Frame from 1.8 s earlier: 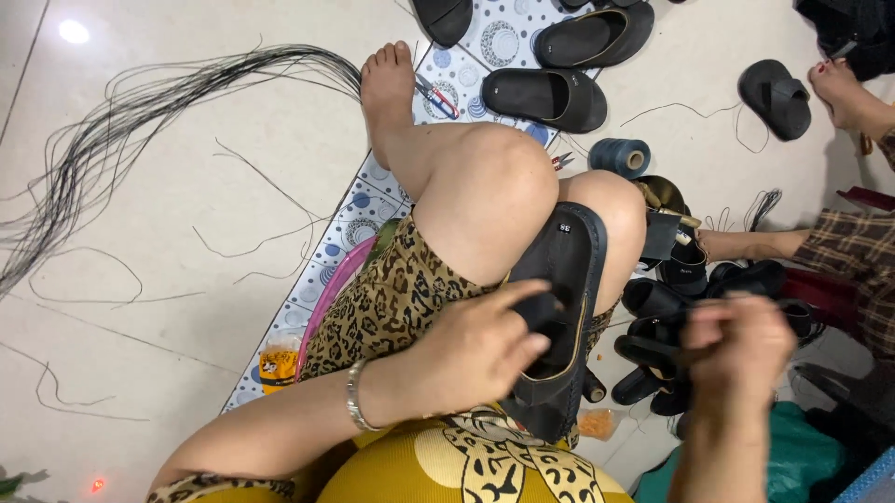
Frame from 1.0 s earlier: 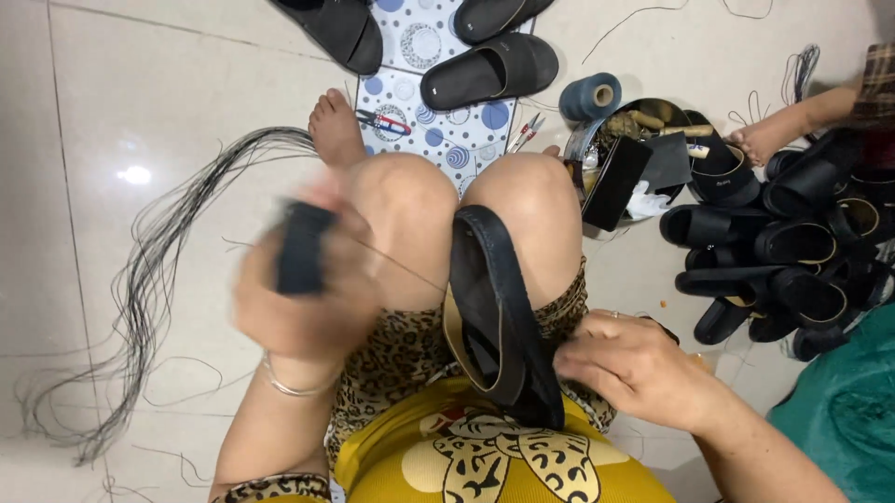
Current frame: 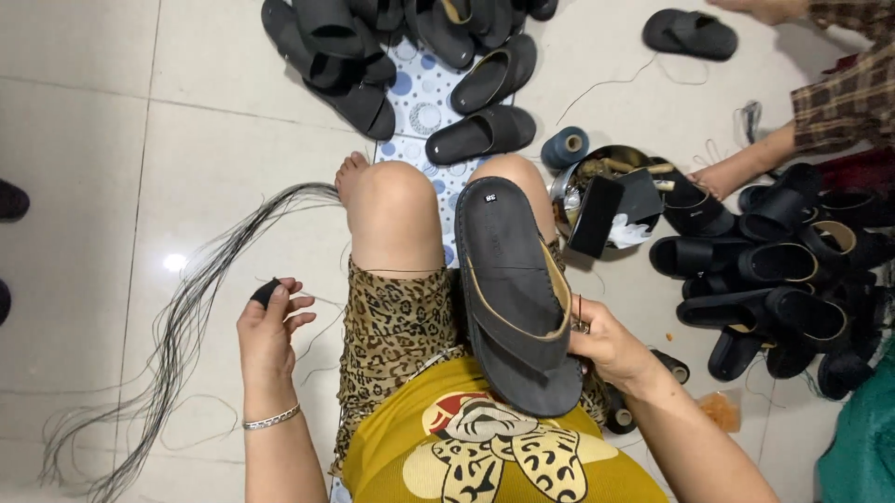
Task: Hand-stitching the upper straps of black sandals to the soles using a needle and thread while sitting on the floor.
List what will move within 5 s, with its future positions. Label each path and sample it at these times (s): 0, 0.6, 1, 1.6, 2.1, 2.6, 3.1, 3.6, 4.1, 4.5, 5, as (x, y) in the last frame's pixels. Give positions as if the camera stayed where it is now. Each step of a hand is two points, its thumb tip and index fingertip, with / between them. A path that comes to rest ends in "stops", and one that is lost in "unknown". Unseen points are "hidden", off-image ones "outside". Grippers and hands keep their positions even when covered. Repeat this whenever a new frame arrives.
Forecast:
black sandal with tan-edged strap: (515, 293) (497, 272) (494, 274) (492, 270) (486, 266) (478, 259) (467, 256) (487, 270) (482, 287) stops
stitching awl needle: (579, 316) (597, 304) (609, 296) (563, 285) (512, 285) (512, 274) (524, 275) (536, 276) hidden hidden hidden
black stitching thread: (406, 271) (407, 257) hidden hidden hidden hidden hidden (404, 271) (404, 284) (423, 257) (398, 256)
left hand: (281, 290)/(288, 284) (329, 285)/(327, 271) (517, 317)/(489, 299) (522, 318)/(493, 331) (515, 311)/(492, 330) (477, 278)/(471, 289) (422, 235)/(405, 236) (506, 298)/(493, 250) (370, 282)/(363, 262) (336, 234)/(371, 245) (306, 194)/(327, 224)
right hand: (537, 332)/(529, 301) (513, 339)/(531, 279) (588, 297)/(595, 236) (563, 300)/(534, 288) (536, 291)/(528, 287) (524, 287)/(519, 263) (590, 307)/(595, 315) (554, 290)/(538, 276) (794, 221)/(788, 208) (558, 289)/(553, 251) (557, 235)/(563, 287)

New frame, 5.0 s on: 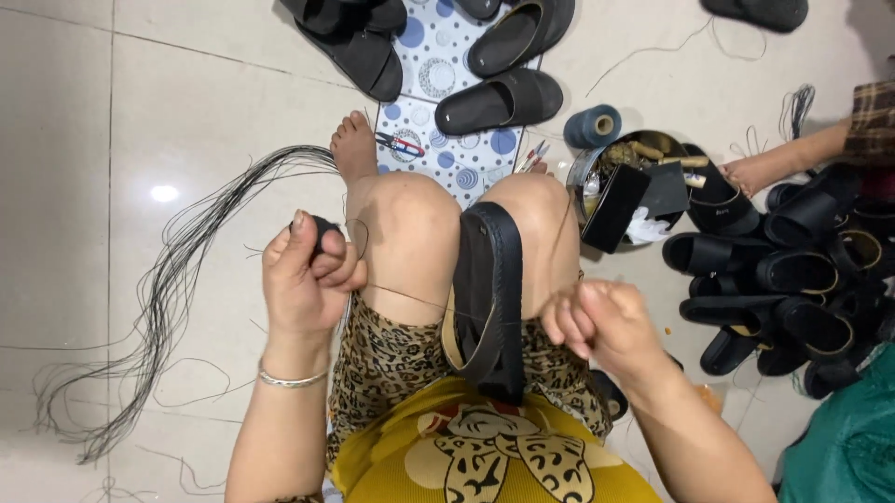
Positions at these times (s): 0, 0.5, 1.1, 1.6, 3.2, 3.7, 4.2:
black sandal with tan-edged strap: (485, 300) (501, 301) (508, 291) (507, 290) (497, 306) stops
stitching awl needle: hidden (533, 329) (578, 326) (510, 315) (610, 344) (604, 352) (631, 344)
black stitching thread: (406, 295) (388, 304) (411, 320) (411, 316) (407, 288) stops
left hand: (299, 210)/(324, 247) (504, 361)/(447, 365) (524, 348)/(490, 369) (517, 355)/(482, 363) unknown
right hand: (592, 289)/(589, 341) (567, 346)/(532, 319) (595, 343)/(536, 314) (529, 323)/(528, 306) (587, 334)/(577, 352) (572, 346)/(564, 360) (610, 344)/(594, 332)

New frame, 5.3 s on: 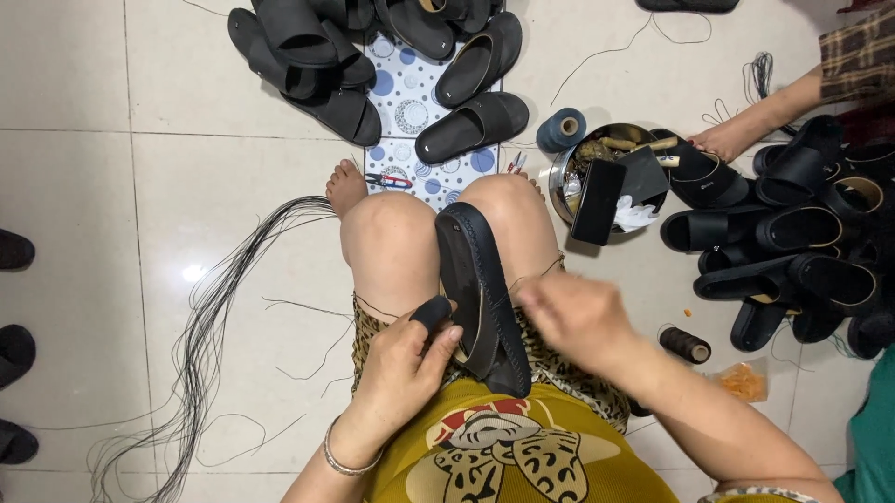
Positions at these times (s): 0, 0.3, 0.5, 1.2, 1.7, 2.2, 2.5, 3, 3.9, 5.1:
black sandal with tan-edged strap: (480, 298) (481, 296) (481, 296) (481, 296) (494, 290) (496, 281) (495, 286) (490, 291) (500, 285) (480, 286)
stitching awl needle: hidden hidden hidden hidden (509, 301) (490, 298) (500, 302) hidden hidden (626, 242)
black stitching thread: (385, 313) (384, 299) (384, 289) (384, 254) (392, 291) (389, 291) hidden hidden (418, 293) (393, 285)
left hand: (454, 333)/(448, 318) (417, 377)/(372, 400) (409, 342)/(442, 350) (274, 179)/(301, 194) (505, 341)/(462, 360) (505, 330)/(465, 358) (469, 363)/(418, 376) (440, 302)/(438, 328) (502, 335)/(488, 340) (285, 247)/(302, 257)
right hand: (524, 297)/(537, 311) (671, 210)/(669, 195) (712, 210)/(729, 180) (560, 235)/(559, 266) (550, 313)/(500, 298) (515, 306)/(505, 297) (515, 314)/(513, 288) (635, 305)/(619, 269) (708, 203)/(711, 213) (607, 210)/(613, 204)

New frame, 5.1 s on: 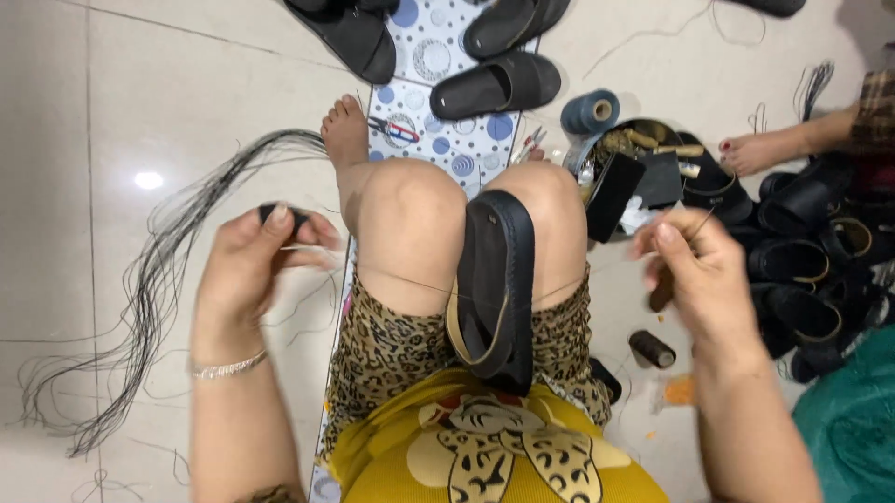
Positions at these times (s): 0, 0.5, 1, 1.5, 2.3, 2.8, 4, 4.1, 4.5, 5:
black sandal with tan-edged strap: (494, 291) (503, 294) (508, 291) (507, 290) (509, 286) (515, 285) (512, 280) (511, 281) (504, 290) (499, 316)
stitching awl needle: (663, 279) (540, 311) (539, 314) (531, 313) (517, 311) (543, 314) (606, 299) (613, 305) (575, 299) hidden
black stitching thread: (406, 279) (393, 302) (399, 309) (400, 310) (415, 310) (414, 307) (416, 288) (416, 288) (402, 290) (417, 286)
left hand: (287, 214)/(304, 227) (521, 354)/(462, 360) (517, 345)/(472, 362) (524, 337)/(488, 364) (521, 348)/(484, 357) (495, 340)/(494, 349) (547, 347)/(540, 366) (549, 350)/(539, 364) (522, 360)/(515, 374) (467, 373)/(463, 318)
right hand: (651, 241)/(658, 236) (585, 325)/(535, 310) (584, 329)/(536, 310) (551, 313)/(548, 310) (539, 322)/(538, 306) (557, 324)/(538, 288) (617, 289)/(612, 289) (628, 291)/(618, 295) (560, 283)/(559, 287) outside

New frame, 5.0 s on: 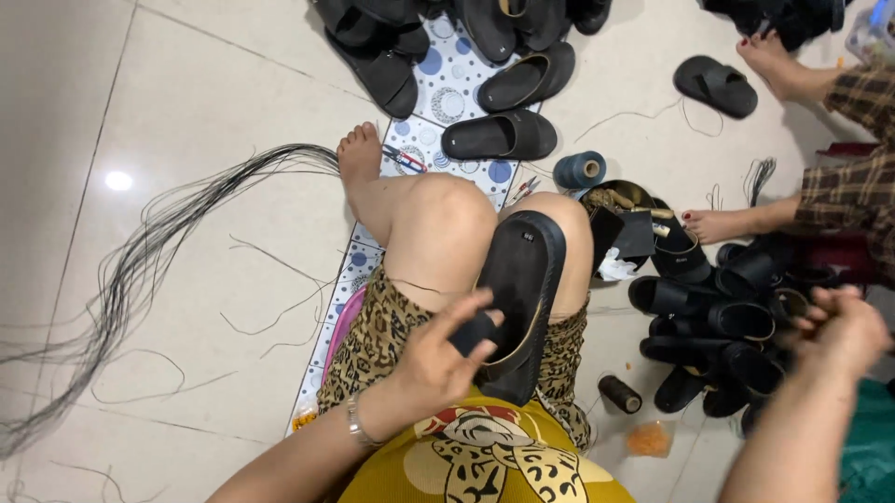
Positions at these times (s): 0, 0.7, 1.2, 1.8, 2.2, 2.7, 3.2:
black sandal with tan-edged strap: (517, 305) (523, 294) (523, 294) (527, 287) (531, 290) (535, 290) (550, 292)
stitching awl needle: hidden hidden hidden (562, 317) (546, 308) (546, 311) (579, 322)
black stitching thread: (422, 288) (473, 235) (445, 262) (447, 250) (429, 272) (509, 298) (537, 302)
left hand: (490, 349)/(487, 301) (407, 137)/(417, 136) (392, 225)/(389, 221) (540, 333)/(498, 346) (317, 216)/(247, 166) (510, 313)/(518, 308) (521, 294)/(516, 266)
right hand: (830, 300)/(844, 296) (581, 348)/(575, 365) (611, 324)/(584, 284) (590, 334)/(553, 310) (552, 319)/(555, 302) (547, 319)/(556, 295) (595, 336)/(587, 319)

